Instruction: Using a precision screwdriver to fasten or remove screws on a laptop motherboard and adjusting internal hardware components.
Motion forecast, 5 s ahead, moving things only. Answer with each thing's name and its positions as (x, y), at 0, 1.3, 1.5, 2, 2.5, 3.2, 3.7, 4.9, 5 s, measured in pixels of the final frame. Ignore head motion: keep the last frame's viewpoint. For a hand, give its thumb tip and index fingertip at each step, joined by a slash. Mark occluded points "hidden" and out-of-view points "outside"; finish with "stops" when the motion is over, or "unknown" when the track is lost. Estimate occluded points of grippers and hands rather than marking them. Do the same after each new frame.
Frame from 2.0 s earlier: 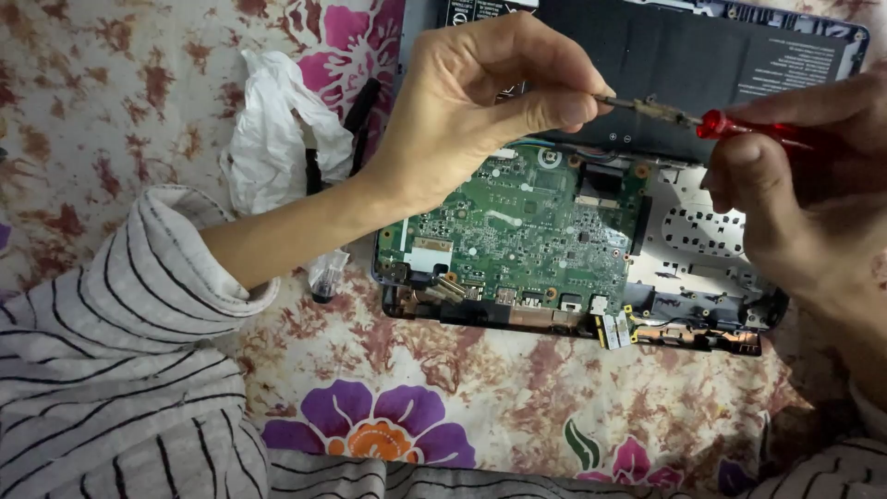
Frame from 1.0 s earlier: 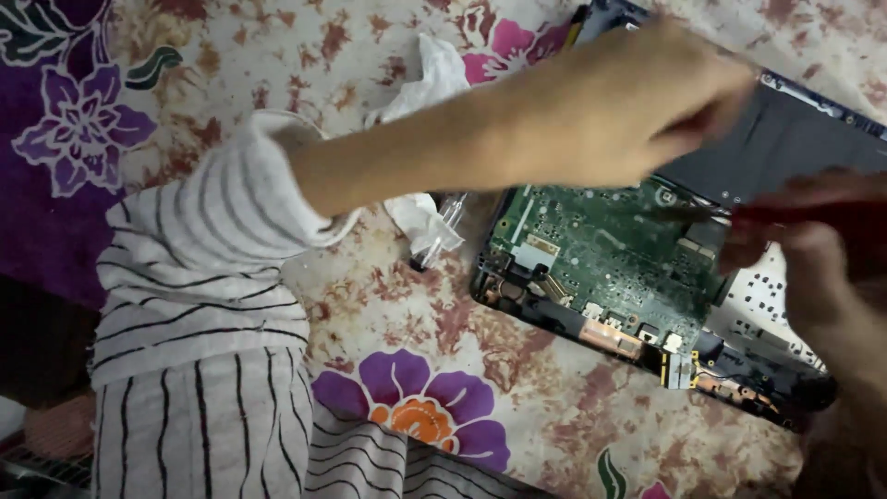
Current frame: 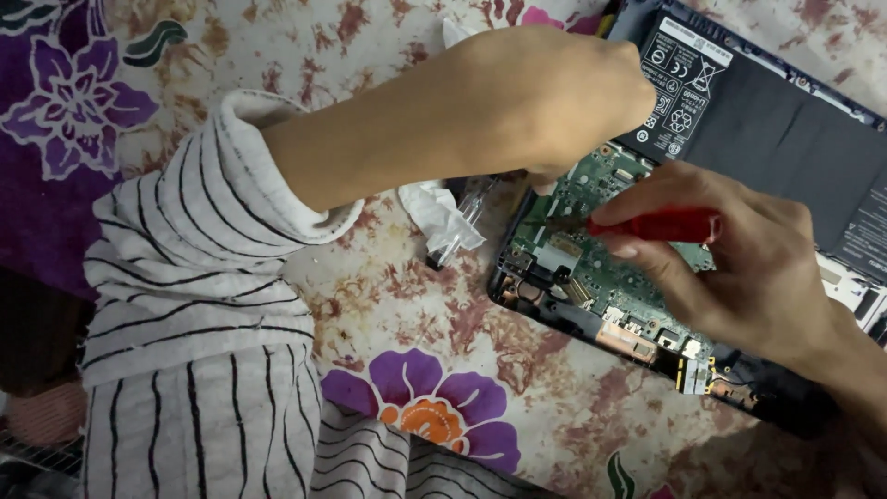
red-handled precision screwdriver: (626, 226) (639, 215) (662, 207) (626, 251) (608, 262) (601, 267) (614, 261) (594, 275) (590, 282)
left hand: (533, 154)/(553, 143) (514, 149)/(540, 150) (490, 123)/(505, 137) (508, 219)/(520, 168) (498, 215)/(520, 170) (521, 206)/(564, 156) (540, 267)/(589, 240) (545, 301)/(561, 268) (535, 310)/(556, 254)
right hand: (616, 245)/(617, 213) (608, 214)/(639, 243) (646, 210)/(666, 236) (612, 276)/(620, 249) (597, 292)/(604, 247) (579, 293)/(596, 263) (572, 275)/(560, 251) (602, 314)/(599, 264) (587, 306)/(613, 275)

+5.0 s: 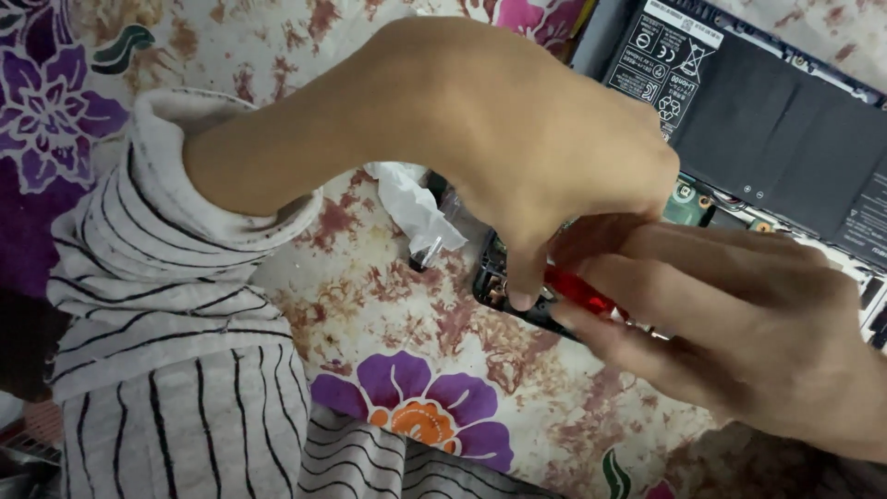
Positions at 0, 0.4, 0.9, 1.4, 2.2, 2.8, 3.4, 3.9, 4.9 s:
red-handled precision screwdriver: (575, 287) (570, 312) (561, 294) (556, 269) (560, 262) (552, 265) (698, 230) (710, 132) (693, 122)
left hand: (519, 317)/(540, 258) (524, 291)/(534, 300) (530, 261)/(511, 200) (544, 274)/(516, 265) (537, 265)/(504, 249) (514, 224)/(519, 259) (522, 138)/(561, 176) (531, 61)/(522, 113) (571, 50)/(579, 100)
right hand: (572, 313)/(599, 280) (596, 345)/(561, 278) (591, 333)/(559, 284) (595, 326)/(565, 283) (577, 349)/(577, 257) (604, 313)/(573, 276) (757, 215)/(791, 212) (796, 138)/(765, 131) (758, 102)/(749, 92)

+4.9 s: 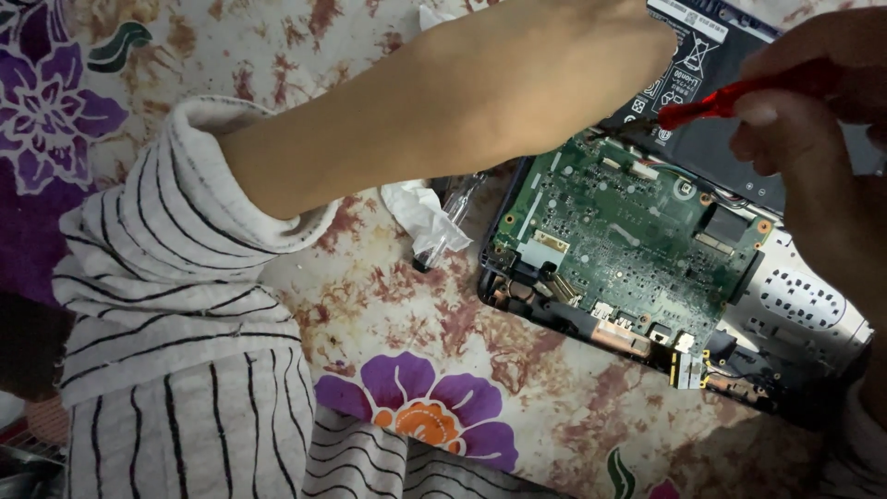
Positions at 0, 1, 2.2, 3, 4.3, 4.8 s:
red-handled precision screwdriver: (693, 111) (691, 116) (682, 129) (687, 132) (695, 138) (671, 136)
left hand: (570, 40)/(578, 90) (603, 127)/(602, 81) (649, 192)/(679, 135) (643, 173)/(689, 131) (581, 111)/(608, 131) (592, 147)/(598, 132)
right hand: (757, 90)/(749, 80) (726, 110)/(716, 95) (661, 167)/(701, 98) (655, 161)/(676, 99) (649, 143)/(706, 121) (636, 156)/(661, 116)

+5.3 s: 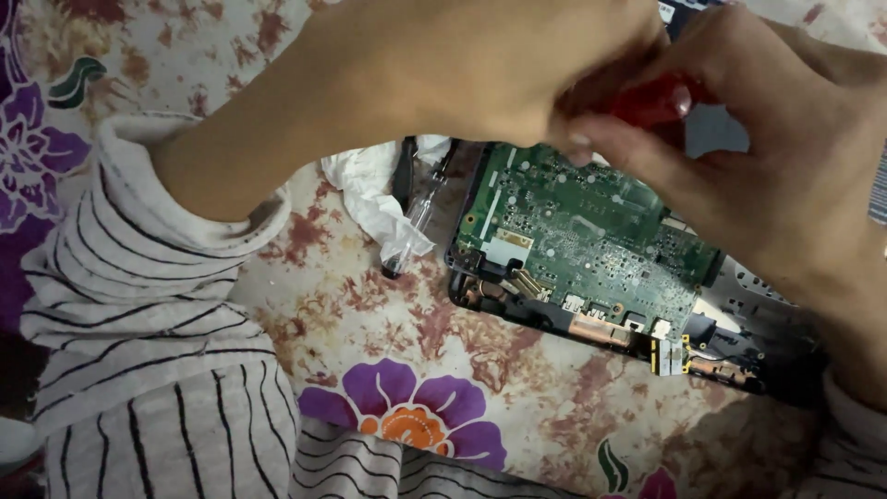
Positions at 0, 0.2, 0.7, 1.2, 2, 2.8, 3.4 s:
red-handled precision screwdriver: (638, 105) (615, 99) (648, 111) (625, 118) (634, 109) (624, 123) (642, 127)
left hand: (601, 152)/(595, 124) (602, 164)/(628, 118) (581, 167)/(615, 113) (584, 149)/(623, 114) (588, 174)/(637, 105) (586, 169)/(633, 115) (616, 180)/(637, 132)
right hand: (562, 133)/(657, 102) (581, 164)/(610, 75) (593, 123)/(659, 101) (609, 148)/(635, 78) (600, 126)/(629, 65) (608, 157)/(655, 83) (621, 168)/(644, 84)

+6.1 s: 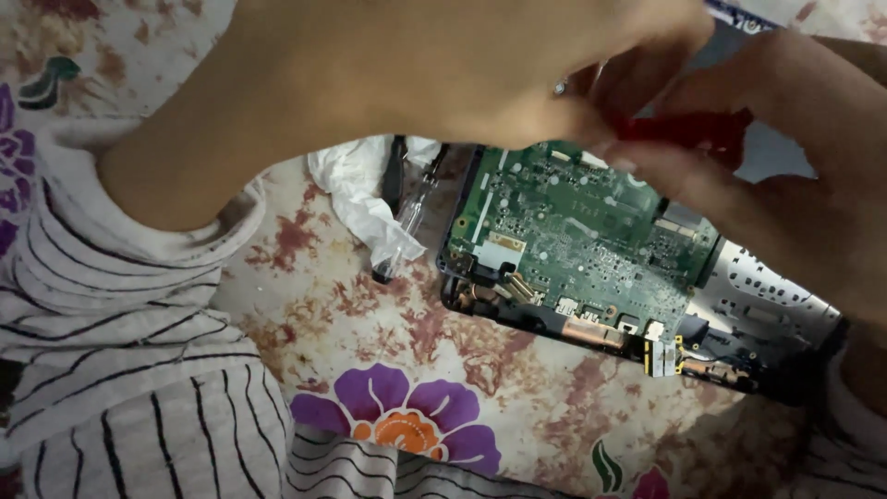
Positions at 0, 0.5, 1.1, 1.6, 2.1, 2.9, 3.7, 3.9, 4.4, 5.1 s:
red-handled precision screwdriver: hidden hidden (745, 232) (702, 244) (696, 227) (694, 227) (744, 225) (751, 213) (771, 200) (785, 191)
left hand: (636, 150)/(631, 105) (617, 139)/(619, 106) (763, 32)/(771, 32) (581, 80)/(584, 98) (685, 204)/(665, 207) (666, 213)/(658, 219) (716, 155)/(716, 164) (744, 150)/(728, 148) (755, 144)/(769, 125) (760, 138)/(771, 110)

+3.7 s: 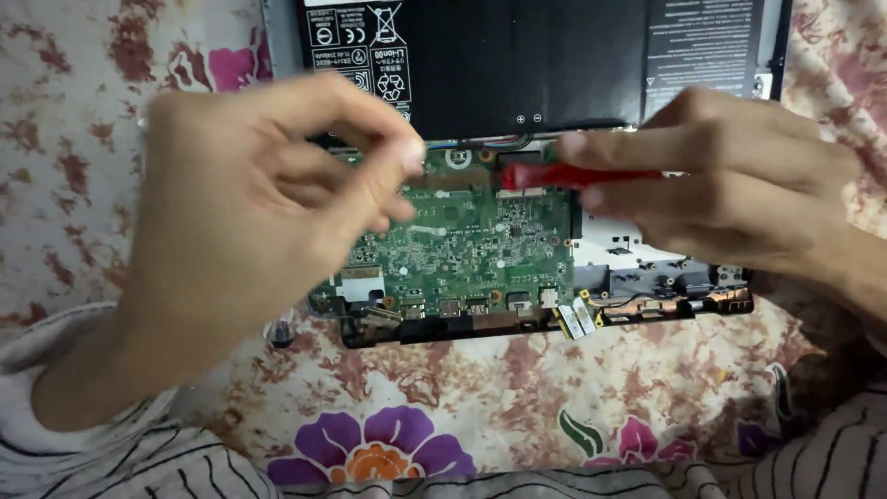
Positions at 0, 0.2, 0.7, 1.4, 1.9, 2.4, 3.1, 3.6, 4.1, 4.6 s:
red-handled precision screwdriver: (529, 175) (553, 152) (590, 121) (582, 114) (602, 107) (620, 109) (647, 111) (646, 110) (647, 119) (642, 122)
left hand: (407, 145)/(414, 152) (412, 136)/(405, 137) (393, 137)/(412, 108) (394, 129)/(416, 88) (399, 117)/(417, 82) (449, 175)/(469, 91) (471, 197)/(500, 179) (468, 202)/(496, 181) (470, 204)/(499, 186) (539, 165)/(547, 143)
right hand: (589, 191)/(595, 206) (645, 168)/(643, 194) (647, 120)/(653, 119) (633, 141)/(637, 132) (661, 121)/(637, 113) unknown

